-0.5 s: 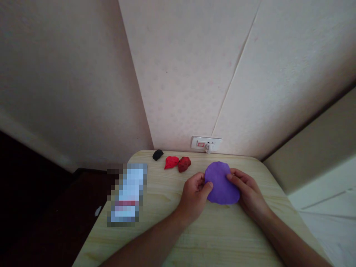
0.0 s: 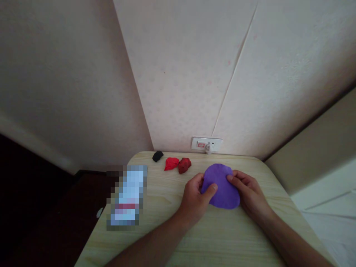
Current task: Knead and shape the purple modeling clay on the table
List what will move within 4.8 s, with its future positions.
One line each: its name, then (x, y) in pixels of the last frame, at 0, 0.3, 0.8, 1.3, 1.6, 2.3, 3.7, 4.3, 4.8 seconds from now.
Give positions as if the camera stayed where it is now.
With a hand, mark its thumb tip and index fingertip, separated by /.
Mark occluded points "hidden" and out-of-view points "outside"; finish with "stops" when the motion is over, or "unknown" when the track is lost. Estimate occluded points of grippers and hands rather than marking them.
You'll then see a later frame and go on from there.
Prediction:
purple modeling clay: (221, 186) (220, 187) (217, 186) (220, 195) (214, 198) (217, 194) (222, 189) (219, 181) (217, 182)
left hand: (218, 184)/(215, 183) (217, 183)/(217, 182) (216, 181)/(215, 179) (218, 182)/(218, 183) (212, 176)/(213, 184) (205, 174)/(205, 183) (220, 184)/(218, 186) (220, 186)/(216, 181) (219, 185)/(214, 178)
right hand: (226, 178)/(227, 181) (225, 179)/(223, 179) (224, 185)/(218, 180) (224, 190)/(218, 189) (220, 191)/(214, 193) (222, 185)/(221, 195) (228, 178)/(220, 176) (227, 179)/(222, 175) (228, 178)/(229, 180)

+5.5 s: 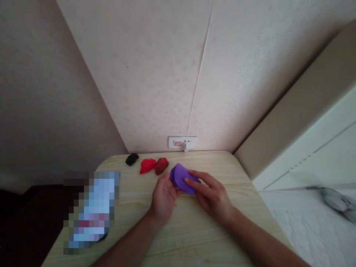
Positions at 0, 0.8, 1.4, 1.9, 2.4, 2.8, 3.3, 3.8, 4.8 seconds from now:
purple modeling clay: (184, 179) (189, 183) (186, 185) (192, 187) (194, 184) (192, 183) (193, 186) (193, 184) (192, 181)
left hand: (175, 172)/(183, 174) (192, 180)/(189, 177) (184, 173)/(183, 176) (196, 184)/(193, 182) (197, 184)/(195, 179) (196, 183)/(194, 177) (194, 181)/(192, 176) stops
right hand: (197, 188)/(184, 179) (191, 186)/(192, 189) (192, 187)/(192, 192) (194, 182)/(193, 187) (195, 179)/(194, 184) (197, 183)/(191, 174) (203, 177)/(193, 176) (200, 178)/(191, 174) (195, 185)/(192, 177)

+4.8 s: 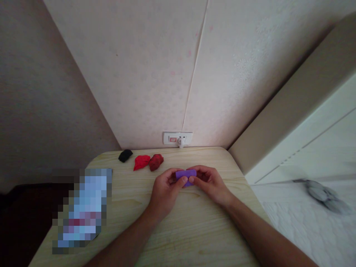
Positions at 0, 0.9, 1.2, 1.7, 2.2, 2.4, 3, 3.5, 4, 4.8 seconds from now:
purple modeling clay: (186, 177) (179, 193) (177, 193) (173, 194) (170, 194) (173, 186) (168, 190) (171, 179) (174, 169) (172, 174)
left hand: (188, 176)/(185, 171) (176, 167)/(188, 171) unknown
right hand: (189, 180)/(187, 173) (179, 183)/(173, 166) unknown

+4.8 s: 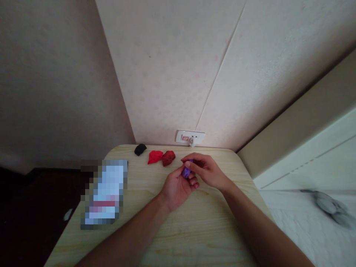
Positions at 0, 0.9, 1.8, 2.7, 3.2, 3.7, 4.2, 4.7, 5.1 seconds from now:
purple modeling clay: (186, 171) (187, 170) (186, 172) (191, 178) (195, 172) stops
left hand: (187, 165)/(190, 170) (186, 164)/(190, 171) (187, 162)/(191, 166) (196, 169)/(198, 170) (202, 173)/(201, 167) (199, 172)/(197, 166) (197, 169)/(195, 165) (197, 169)/(194, 164) (194, 166)/(192, 164)
right hand: (185, 164)/(182, 163) (187, 159)/(182, 158) (190, 165)/(184, 158) (203, 176)/(197, 167) (202, 172)/(199, 166) stops

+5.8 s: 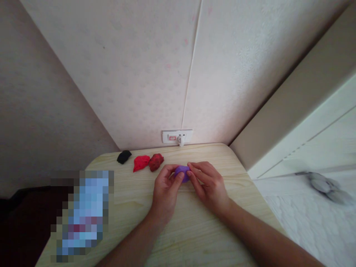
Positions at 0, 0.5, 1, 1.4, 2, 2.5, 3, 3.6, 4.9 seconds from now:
purple modeling clay: (182, 173) (185, 175) (188, 178) (186, 178) (187, 180) (187, 175) (185, 176) (182, 175) (181, 175)
right hand: (190, 175)/(182, 167) (191, 174)/(187, 170) (191, 173)/(184, 167) (191, 176)/(185, 171) (189, 177)/(185, 172) (189, 175)/(186, 171) (189, 176)/(185, 173) (190, 175)/(188, 174) (188, 177)/(184, 172)

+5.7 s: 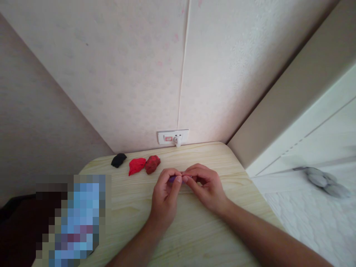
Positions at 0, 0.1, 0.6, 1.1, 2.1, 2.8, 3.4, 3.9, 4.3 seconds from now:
purple modeling clay: (175, 179) (175, 179) (176, 177) (176, 176) (179, 186) (181, 188) (181, 189) (178, 191) (178, 191)
left hand: (182, 176)/(182, 178) (181, 177)/(182, 178) (181, 175)/(182, 175) (178, 174)/(178, 173) (177, 170)/(180, 175) (181, 172)/(182, 180) stops
right hand: (184, 179)/(181, 179) (185, 178)/(182, 178) (183, 178)/(183, 173) (184, 177)/(181, 173) (183, 186)/(176, 175) (181, 189)/(182, 183) (181, 189)/(182, 184) (183, 187)/(179, 182) (180, 194)/(181, 184)

